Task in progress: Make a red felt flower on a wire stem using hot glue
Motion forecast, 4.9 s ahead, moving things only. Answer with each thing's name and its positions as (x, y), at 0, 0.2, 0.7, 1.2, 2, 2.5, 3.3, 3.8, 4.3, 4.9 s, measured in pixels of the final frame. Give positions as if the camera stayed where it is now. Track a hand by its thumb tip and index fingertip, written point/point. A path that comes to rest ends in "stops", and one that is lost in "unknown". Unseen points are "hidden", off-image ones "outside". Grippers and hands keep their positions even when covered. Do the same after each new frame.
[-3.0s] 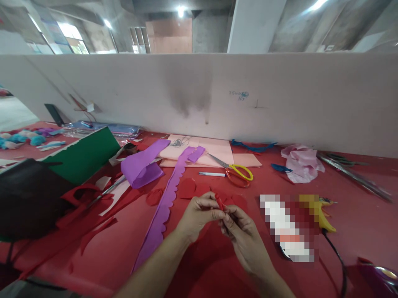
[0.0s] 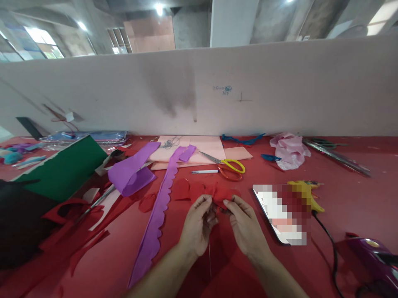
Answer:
red felt flower on wire stem: (219, 198) (220, 197) (227, 199) stops
left hand: (212, 200)/(212, 204) (214, 201)/(213, 204) (220, 204)/(220, 208) (218, 204)/(219, 207) (220, 205)/(222, 207) (221, 206)/(224, 207) (219, 207)/(221, 211) (221, 206)/(223, 205) (223, 208)/(225, 207) (224, 208)/(224, 210)
right hand: (224, 200)/(223, 198) (225, 200)/(223, 198) (222, 200)/(221, 201) (221, 200)/(222, 203) (221, 200)/(220, 201) (222, 201)/(221, 202) (221, 203)/(224, 210) (225, 200)/(223, 202) (222, 203)/(227, 210) (221, 203)/(222, 205)

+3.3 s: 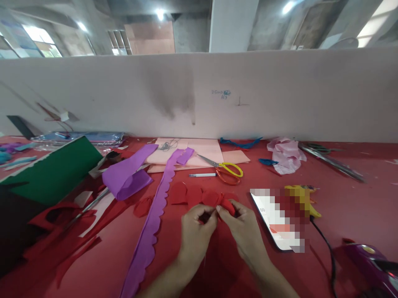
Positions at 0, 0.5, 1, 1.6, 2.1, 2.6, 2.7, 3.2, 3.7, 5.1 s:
red felt flower on wire stem: (225, 205) (224, 202) (224, 205) (225, 203) (224, 204) (226, 204) (226, 205) (227, 209) (234, 220) (226, 210)
left hand: (216, 212)/(219, 217) (218, 211)/(221, 211) (220, 213)/(223, 212) (221, 213)/(222, 215) (222, 213)/(222, 214) (222, 215)/(224, 213) (221, 215)/(224, 212) (226, 220)/(225, 219) (230, 229)/(230, 226) (223, 218)/(223, 216)
right hand: (219, 208)/(222, 215) (223, 205)/(221, 207) (220, 208)/(225, 216) (219, 208)/(219, 210) (220, 208)/(219, 211) (221, 208)/(223, 212) (220, 208)/(224, 213) (230, 205)/(227, 203) (233, 209)/(230, 209) (230, 208)/(227, 206)

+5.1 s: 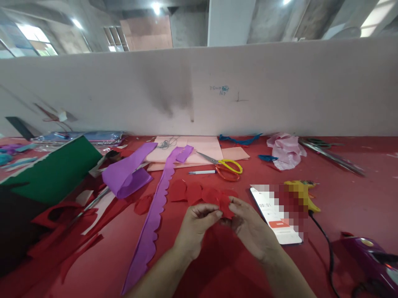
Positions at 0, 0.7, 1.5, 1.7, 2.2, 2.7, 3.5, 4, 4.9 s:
red felt flower on wire stem: (225, 206) (223, 200) (219, 199) (219, 198) (219, 198) (218, 199) (223, 210) (231, 222) (217, 202)
left hand: (222, 214)/(222, 212) (219, 210)/(219, 208) (217, 208)/(216, 207) (217, 207)/(216, 207) (217, 209)/(216, 208) (216, 209)/(213, 207) (224, 220)/(221, 218) (232, 233)/(230, 231) (219, 214)/(214, 208)
right hand: (229, 205)/(225, 202) (221, 207)/(223, 204) (222, 205)/(225, 203) (222, 205)/(225, 204) (221, 206)/(223, 205) (222, 206)/(223, 205) (228, 205)/(226, 200) (230, 209)/(230, 213) (222, 211)/(223, 196)

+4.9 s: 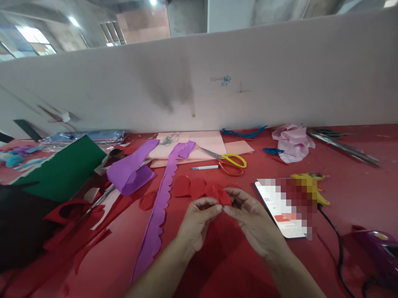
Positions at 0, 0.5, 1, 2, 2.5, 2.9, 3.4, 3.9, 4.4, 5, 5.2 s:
red felt flower on wire stem: (221, 197) (223, 197) (234, 210) (222, 200) (216, 202) (221, 206) stops
yellow hot glue gun: (310, 186) (310, 186) (310, 186) (309, 182) (314, 177) (300, 191) (264, 226) stops
left hand: (222, 209)/(218, 203) (224, 207)/(219, 203) (235, 222)/(231, 217) (223, 210)/(219, 207) (220, 206)/(216, 204) (224, 213)/(217, 205) (224, 213)/(219, 206) stops
right hand: (226, 206)/(227, 191) (233, 197)/(231, 189) (229, 196)/(226, 189) (309, 184)/(311, 180) (312, 183)/(320, 180) unknown

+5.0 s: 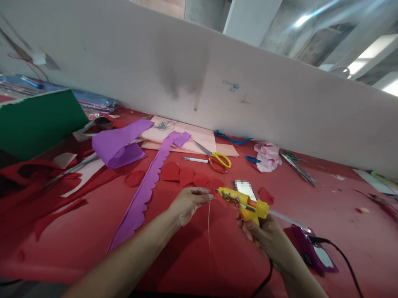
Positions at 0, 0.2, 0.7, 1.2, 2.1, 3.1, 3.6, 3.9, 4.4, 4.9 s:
red felt flower on wire stem: (212, 192) (212, 192) (212, 193) (213, 192) (214, 189) (213, 188) (212, 186) (210, 186) (207, 184) (208, 183)
yellow hot glue gun: (246, 205) (247, 206) (247, 206) (248, 206) (274, 191) (274, 199) stops
right hand: (243, 217)/(238, 219) (242, 219)/(239, 220) (242, 218)/(240, 220) (243, 219)/(240, 220) (264, 194)/(270, 199) (218, 188)/(220, 188) (213, 191)/(212, 189) (210, 192)/(209, 192) (205, 202)/(205, 189) (208, 193)/(206, 189)

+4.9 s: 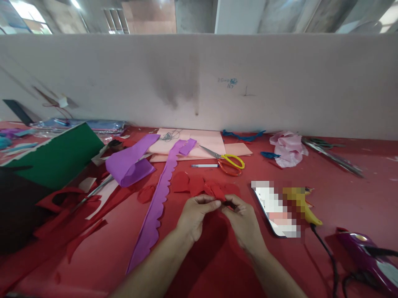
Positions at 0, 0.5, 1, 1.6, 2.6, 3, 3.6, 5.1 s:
left hand: (223, 203)/(216, 201) (219, 199)/(214, 197) (218, 199)/(212, 196) (218, 198)/(213, 195) (218, 200)/(215, 194) (215, 197)/(213, 189) (216, 198)/(214, 193) (206, 194)/(210, 191)
right hand: (218, 203)/(216, 199) (220, 204)/(221, 201) (220, 205)/(220, 201) (220, 203)/(218, 202) (220, 205)/(219, 203) (221, 203)/(221, 203) (222, 205)/(225, 203) (219, 205)/(221, 206)

